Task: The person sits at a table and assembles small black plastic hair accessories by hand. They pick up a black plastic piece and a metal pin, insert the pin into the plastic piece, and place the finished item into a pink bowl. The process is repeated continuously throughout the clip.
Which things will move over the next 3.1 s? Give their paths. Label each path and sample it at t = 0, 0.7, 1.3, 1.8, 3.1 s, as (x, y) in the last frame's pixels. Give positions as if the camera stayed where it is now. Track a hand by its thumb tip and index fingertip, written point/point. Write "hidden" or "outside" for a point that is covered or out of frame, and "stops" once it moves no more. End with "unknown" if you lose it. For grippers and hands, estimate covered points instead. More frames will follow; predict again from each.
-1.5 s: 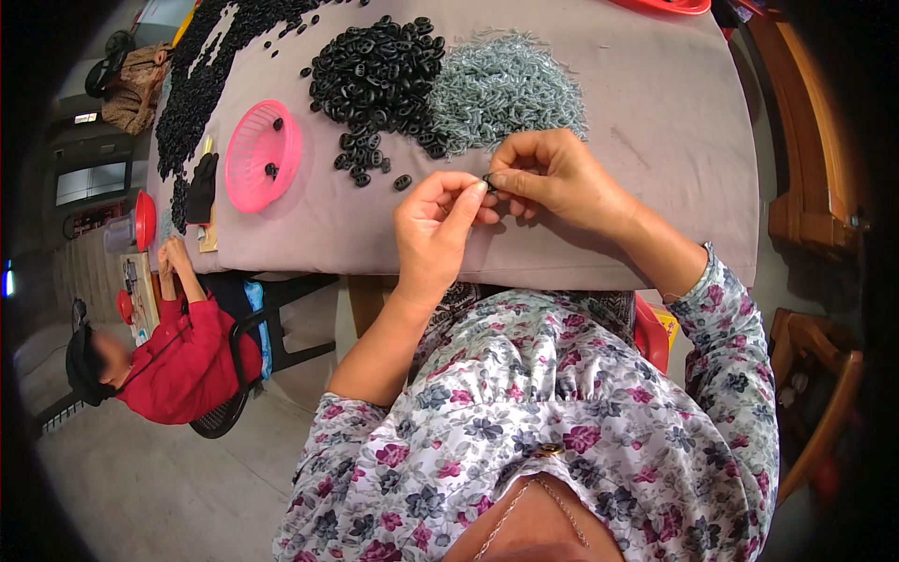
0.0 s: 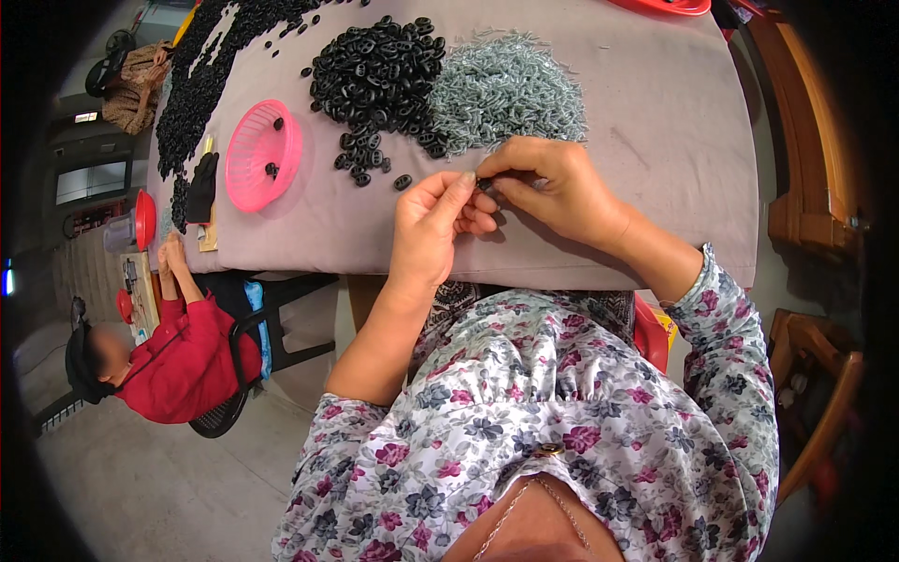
left hand: (462, 176)/(478, 184) (469, 178)/(480, 176) (479, 181)/(485, 183) (471, 174)/(479, 172) (434, 166)/(441, 167)
right hand: (501, 183)/(488, 171) (496, 176)/(501, 187) (496, 182)/(504, 193) (497, 169)/(503, 186) (497, 170)/(503, 181)

